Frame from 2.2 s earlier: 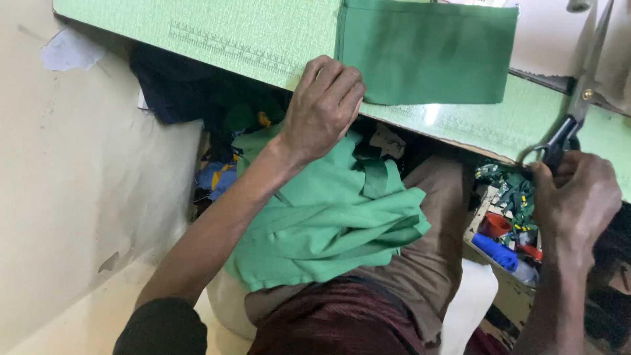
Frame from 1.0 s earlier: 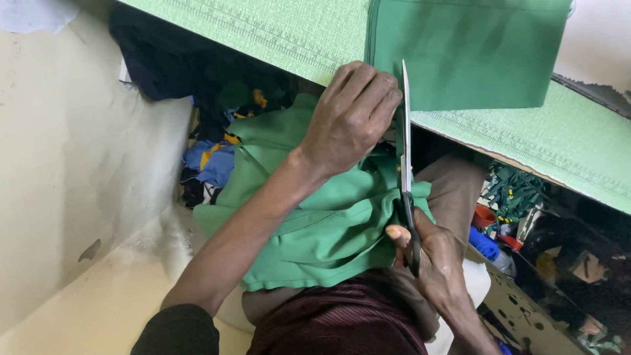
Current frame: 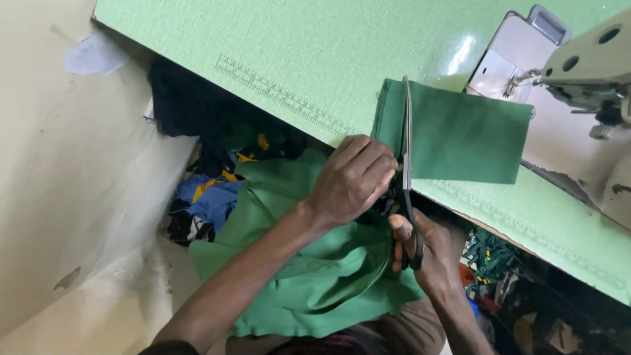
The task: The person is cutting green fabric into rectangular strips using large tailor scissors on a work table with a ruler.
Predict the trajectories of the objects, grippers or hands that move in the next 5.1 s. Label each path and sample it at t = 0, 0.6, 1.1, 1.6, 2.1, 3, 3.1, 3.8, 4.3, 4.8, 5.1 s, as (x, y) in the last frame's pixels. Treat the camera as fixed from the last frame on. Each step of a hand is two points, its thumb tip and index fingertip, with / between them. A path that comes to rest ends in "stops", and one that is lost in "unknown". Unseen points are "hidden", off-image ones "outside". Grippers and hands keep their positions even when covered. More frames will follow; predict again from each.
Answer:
black-handled tailor scissors: (407, 182) (477, 285) (435, 253) (435, 219) (448, 211) (432, 198) (430, 205) (438, 175) (536, 259) (480, 192) (474, 195)
green fabric piece: (456, 133) (422, 115) (401, 96) (403, 100) (410, 106) (397, 129) (396, 141) (391, 146) (393, 136) (421, 148) (419, 151)
left hand: (392, 165)/(392, 165) (401, 135)/(397, 65) (425, 128)/(414, 77) (427, 129)/(412, 85) (409, 69)/(411, 22) (423, 109)/(423, 58) (418, 121)/(422, 71) (410, 124)/(418, 75) (428, 83)/(435, 81) (445, 115)/(450, 82) (452, 118)/(452, 76)
right hand: (393, 216)/(396, 241) (454, 319)/(439, 338) (420, 303)/(399, 310) (402, 269)/(395, 268) (420, 260)/(405, 270) (400, 243)/(397, 262) (397, 254)/(396, 274) (398, 220)/(396, 237) (478, 282)/(447, 283) (445, 249)/(479, 247) (441, 249)/(474, 254)

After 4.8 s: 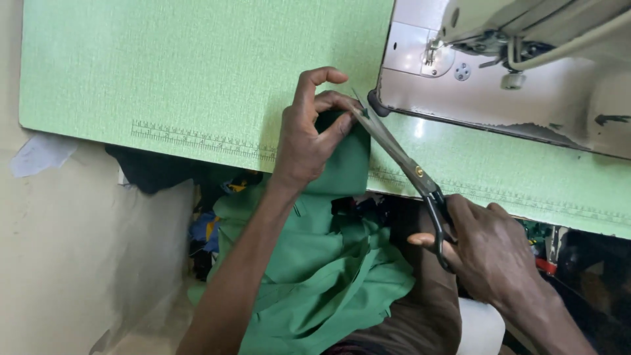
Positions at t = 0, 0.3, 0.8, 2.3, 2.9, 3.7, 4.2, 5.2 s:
black-handled tailor scissors: (421, 177) (422, 181) (547, 142) (548, 120) stops
green fabric piece: (340, 153) (342, 156) hidden outside hidden hidden hidden hidden
green fabric piece: hidden hidden hidden hidden hidden outside (366, 325) (317, 184)
right hand: (417, 241)/(457, 228) (418, 239)/(456, 235) (512, 195)/(542, 190) outside (407, 274)/(405, 263) outside/(378, 338) (496, 348)/(494, 342) (370, 309)/(377, 270)

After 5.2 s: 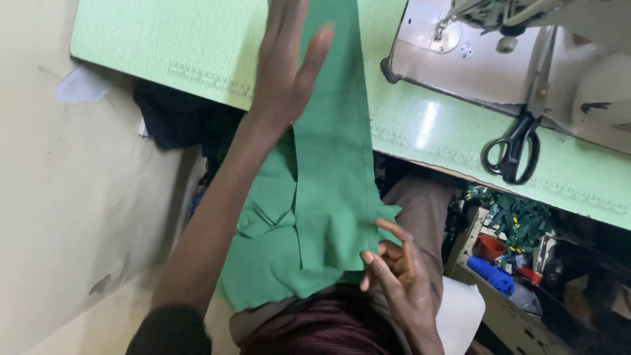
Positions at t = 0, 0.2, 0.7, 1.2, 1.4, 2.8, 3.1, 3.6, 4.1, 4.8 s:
green fabric piece: (332, 123) (328, 120) (330, 125) (328, 53) (325, 58) (368, 56) (363, 73) (359, 83) (378, 92) (386, 94)
left hand: (316, 69)/(310, 11) (370, 280)/(354, 195) (345, 227)/(352, 220) outside outside (344, 27)/outside (306, 78)/(305, 70) (297, 93)/(301, 89) (316, 108)/(323, 101) (317, 102)/(329, 96)
right hand: (365, 253)/(375, 223) (366, 251)/(360, 233) (377, 157)/(370, 125) (358, 116)/(372, 132) (358, 119)/(371, 135) (396, 137)/(393, 118) (427, 124)/(423, 112) (445, 137)/(419, 126) (456, 143)/(444, 133) (454, 146)/(450, 135)

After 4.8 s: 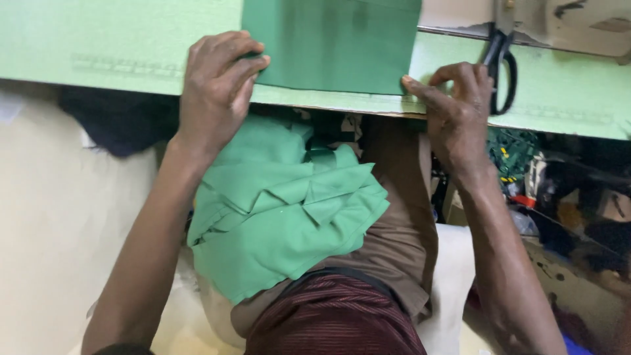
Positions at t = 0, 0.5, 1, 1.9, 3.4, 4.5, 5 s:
black-handled tailor scissors: (504, 20) (504, 20) (504, 20) (504, 20) (504, 20) (478, 74) (343, 180)
green fabric piece: (330, 43) (336, 41) (335, 42) (340, 45) (338, 45) (362, 35) (357, 32)
left hand: (254, 70)/(263, 60) (262, 71)/(265, 60) (264, 76)/(264, 66) (277, 74)/(268, 72) (257, 68)/(260, 64) (314, 86)/(312, 84) (314, 88)/(309, 79)
right hand: (419, 88)/(412, 77) (422, 84)/(412, 78) (420, 84)/(409, 79) (418, 86)/(410, 78) (419, 86)/(411, 77) (458, 130)/(469, 124) (348, 230)/(350, 244)

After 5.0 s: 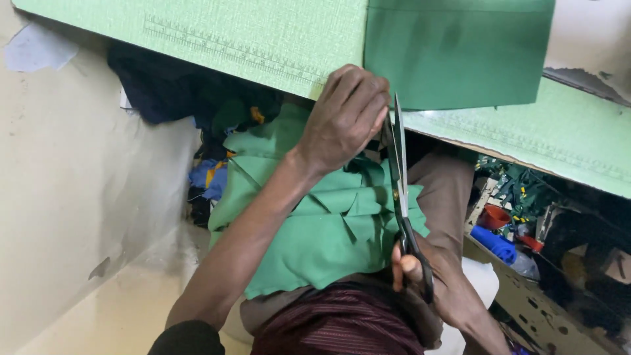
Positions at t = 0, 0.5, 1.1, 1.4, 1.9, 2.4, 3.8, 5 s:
black-handled tailor scissors: (401, 201) (403, 176) (399, 163) (400, 138) (393, 107) (462, 204) (416, 150) (407, 138)
green fabric piece: (456, 53) (452, 53) (449, 50) (448, 48) (440, 49) (475, 63) (359, 28) (365, 64)
left hand: (389, 99)/(389, 90) (389, 97)/(389, 96) (387, 93)/(384, 98) (389, 98)/(388, 96) (387, 108)/(379, 104) (448, 76)/(483, 16) (396, 40)/outside (394, 25)/outside
right hand: (401, 255)/(392, 267) (401, 237)/(391, 238) (394, 220)/(394, 238) (393, 191)/(394, 209) (389, 165)/(393, 190) (448, 250)/(435, 270) (400, 212)/(401, 222) (390, 200)/(397, 219)

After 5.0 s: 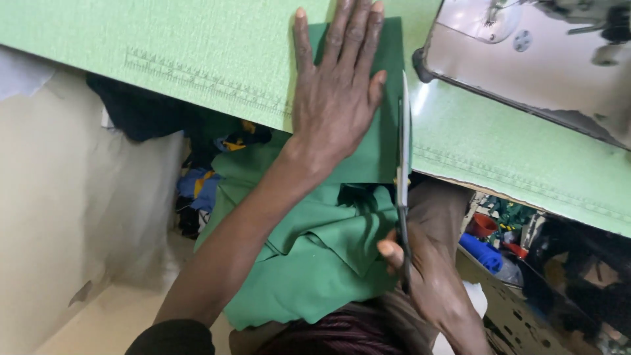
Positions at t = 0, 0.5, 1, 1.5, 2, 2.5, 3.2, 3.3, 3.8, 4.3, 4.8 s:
black-handled tailor scissors: (402, 188) (396, 193) (401, 159) (438, 205) (445, 155) (600, 140) (619, 114) stops
green fabric piece: (360, 104) (353, 122) (353, 122) (346, 116) (372, 123) (381, 85) (396, 20) outside outside hidden hidden
green fabric piece: hidden hidden hidden hidden hidden hidden hidden hidden hidden (336, 296) outside
left hand: (390, 66)/(380, 7) (383, 95)/(375, 33) (383, 98)/(377, 36) (369, 40)/(384, 46) (394, 74)/outside unknown
right hand: (383, 241)/(389, 255) (378, 246)/(387, 272) (378, 206)/(385, 231) (419, 262)/(442, 272) (433, 220)/(477, 217) (548, 189)/(573, 197) outside outside outside (412, 264)/(416, 252) (458, 305)/(447, 303)

